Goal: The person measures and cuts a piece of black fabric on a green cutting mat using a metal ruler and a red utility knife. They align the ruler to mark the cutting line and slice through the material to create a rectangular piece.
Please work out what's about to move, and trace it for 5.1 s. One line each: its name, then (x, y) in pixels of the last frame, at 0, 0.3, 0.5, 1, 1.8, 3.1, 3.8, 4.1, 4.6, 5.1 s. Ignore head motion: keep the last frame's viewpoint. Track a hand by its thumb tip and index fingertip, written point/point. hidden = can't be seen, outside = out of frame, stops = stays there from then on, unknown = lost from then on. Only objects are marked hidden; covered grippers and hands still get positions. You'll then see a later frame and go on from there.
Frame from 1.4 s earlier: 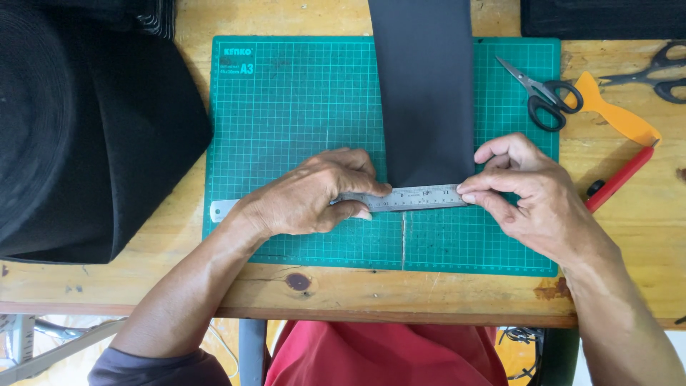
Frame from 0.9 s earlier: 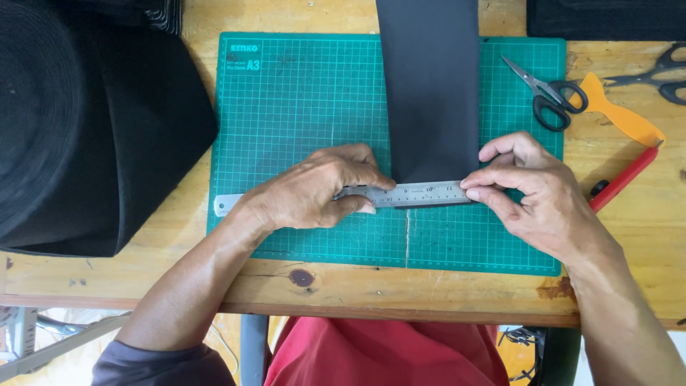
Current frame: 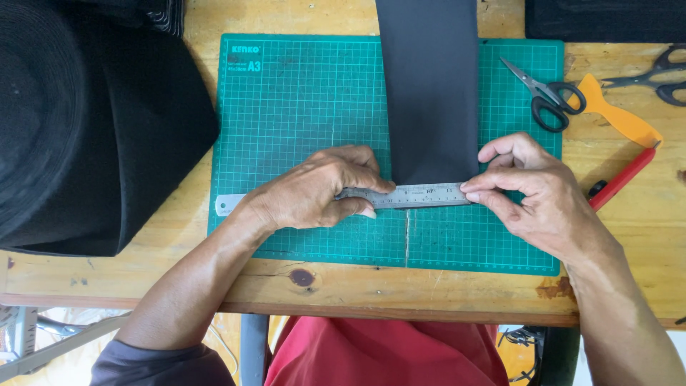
left hand: (373, 216)/(395, 189) (373, 216)/(395, 189) (373, 215)/(395, 188) (373, 216)/(395, 187) (379, 199)/(397, 191) (377, 212)/(397, 186) stops

